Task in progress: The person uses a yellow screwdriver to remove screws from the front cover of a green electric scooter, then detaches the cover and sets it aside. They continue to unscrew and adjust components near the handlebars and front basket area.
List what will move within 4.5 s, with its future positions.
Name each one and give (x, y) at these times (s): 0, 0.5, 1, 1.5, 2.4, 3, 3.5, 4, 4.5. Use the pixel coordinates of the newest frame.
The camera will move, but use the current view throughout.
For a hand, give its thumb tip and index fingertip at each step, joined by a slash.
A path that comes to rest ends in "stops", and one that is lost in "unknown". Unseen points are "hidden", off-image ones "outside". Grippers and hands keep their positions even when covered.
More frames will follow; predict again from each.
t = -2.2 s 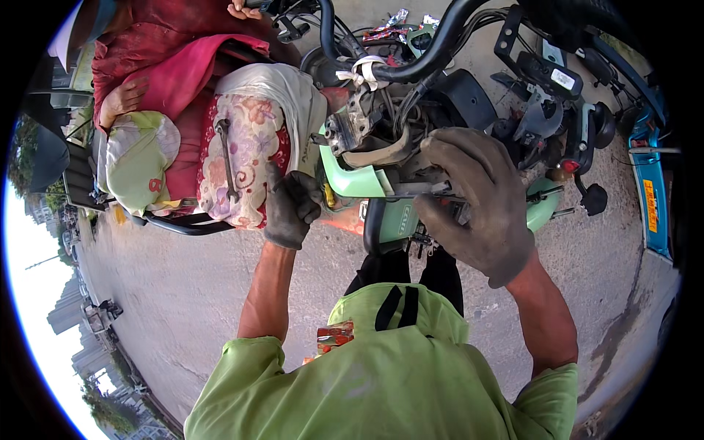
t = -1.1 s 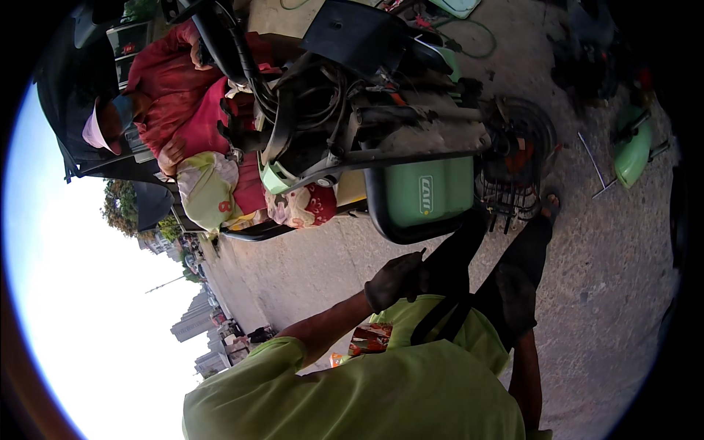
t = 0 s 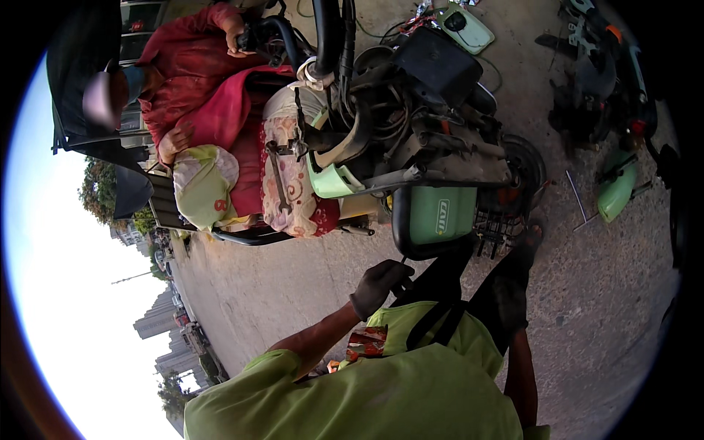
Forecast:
small metal hex key: (403, 261) (388, 253) (385, 256) (370, 263) (375, 258) (233, 101) (245, 88) hidden hidden
scooter handlebar and steering column assembly: (391, 132) (391, 132) (391, 132) (391, 132) (391, 132) (394, 127) (392, 135) (379, 142) (372, 146)
left hand: (400, 266)/(410, 272) (386, 261)/(398, 267) (382, 265)/(396, 269) (367, 271)/(381, 274) (371, 266)/(385, 269) (243, 115)/(264, 96) (281, 112)/(279, 89) (286, 116)/(282, 98) (276, 123)/(278, 106)
right hand: (499, 285)/(497, 280) (495, 288)/(493, 284) (505, 281)/(502, 274) (479, 194)/(489, 155) (460, 194)/(463, 140) (495, 157)/(497, 138) (474, 154)/(476, 152) (469, 154)/(477, 153) (478, 154)/(476, 150)

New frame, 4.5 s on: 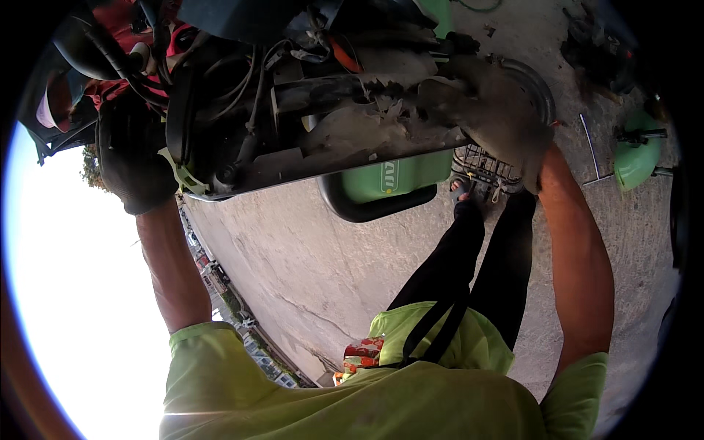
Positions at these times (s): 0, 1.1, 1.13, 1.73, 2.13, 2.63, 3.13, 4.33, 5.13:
scooter handlebar and steering column assembly: (269, 99) (282, 94) (280, 95) (283, 93) (282, 100) (294, 106) (289, 104) (288, 78) outside
left hand: (148, 117)/(144, 99) (139, 109)/(133, 94) (139, 109)/(133, 94) (134, 120)/(120, 105) (133, 125)/(115, 110) (138, 122)/(117, 108) (138, 121)/(120, 107) (138, 116)/(128, 109) (111, 62)/(105, 48)
right hand: (421, 94)/(433, 83) (497, 114)/(490, 97) (499, 115)/(490, 99) (463, 87)/(450, 95) (465, 88)/(448, 95) (470, 82)/(449, 89) (467, 86)/(447, 86) (454, 74)/(433, 77) (468, 122)/(475, 62)

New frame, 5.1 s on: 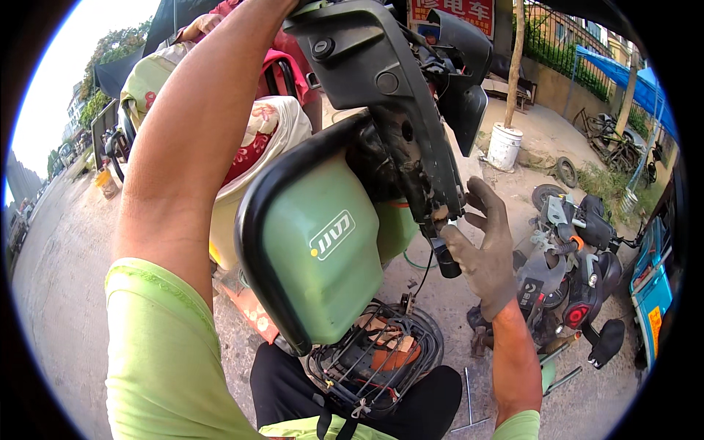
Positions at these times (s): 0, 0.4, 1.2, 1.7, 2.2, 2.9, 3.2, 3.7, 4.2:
small metal hex key: hidden (276, 24) (345, 183) (337, 175) stops
scooter handlebar and steering column assembly: (401, 93) (417, 87) (400, 97) (401, 94) (404, 91) (400, 80) (400, 80) (411, 83) (412, 89)
left hand: (329, 0)/outside (285, 40)/(307, 49) (329, 197)/(324, 195) (330, 187)/(326, 189) (322, 189)/(323, 189) (326, 189)/(328, 189) (331, 186)/(327, 188) (326, 188)/(323, 190) (331, 187)/(328, 188)
right hand: (457, 220)/(477, 187) (437, 189)/(468, 150) (432, 212)/(446, 199) (433, 225)/(451, 208) (435, 225)/(462, 182) (424, 190)/(448, 160) (432, 179)/(463, 138) (439, 218)/(469, 167) (426, 226)/(470, 158)

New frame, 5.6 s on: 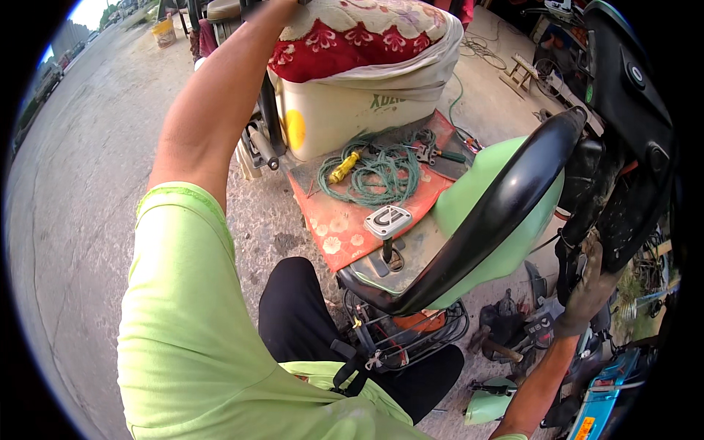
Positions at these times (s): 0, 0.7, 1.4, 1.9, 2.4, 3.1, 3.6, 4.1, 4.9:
yellow-handled screwdriver: (344, 166) (371, 224) (425, 351) (574, 323) (567, 294) (569, 296) (583, 277) (586, 278) (585, 283)
scooter handlebar and steering column assembly: (621, 143) (619, 142) (626, 106) (617, 116) (593, 121) (594, 122) (594, 121) (587, 126) (580, 125)
left hand: outside (339, 170)/(334, 163) (603, 411)/(578, 396) (628, 235)/(598, 208) (590, 232)/(580, 231) (592, 234)/(583, 233) (595, 236)/(581, 229) (585, 239)/(571, 233) (577, 242)/(566, 237)
right hand: (597, 246)/(603, 234) (580, 249)/(604, 231) unknown

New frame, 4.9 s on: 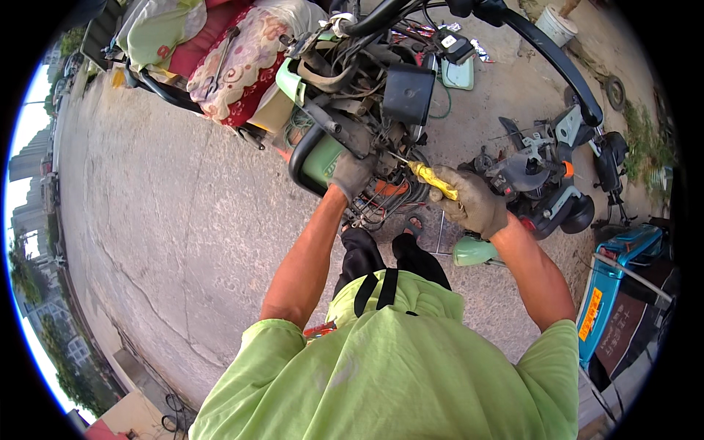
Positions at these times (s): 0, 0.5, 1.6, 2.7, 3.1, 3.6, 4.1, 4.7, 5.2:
right hand: (440, 171)/(422, 177) (438, 164)/(421, 171) (440, 164)/(431, 155) (447, 161)/(437, 159) (436, 185)/(432, 161) (435, 184)/(437, 162) (439, 190)/(427, 170) (434, 186)/(436, 166) (439, 184)/(440, 166)

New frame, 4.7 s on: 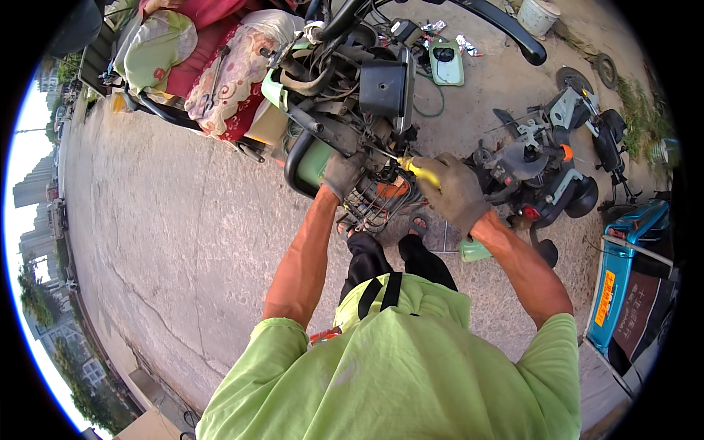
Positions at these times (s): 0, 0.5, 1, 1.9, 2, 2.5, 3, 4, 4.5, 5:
yellow-handled screwdriver: (410, 166) (413, 161) (412, 155) (414, 154) (424, 150) (452, 166) (439, 179) (337, 109) (334, 106) (333, 106)
left hand: (358, 160)/(363, 153) (360, 158)/(365, 152) (360, 159)/(366, 153) (363, 156)/(367, 151) (365, 159)/(366, 154) (370, 156)/(367, 152) (358, 153)/(352, 145) (310, 114)/(304, 99) stops
right hand: (422, 175)/(423, 156) (426, 172)/(425, 154) (429, 160)/(428, 140) (431, 154)/(429, 140) (444, 149)/(443, 140) (478, 150)/(465, 158) (471, 183)/(459, 175) (351, 113)/(356, 110) (345, 114)/(354, 104) (345, 114)/(354, 105)

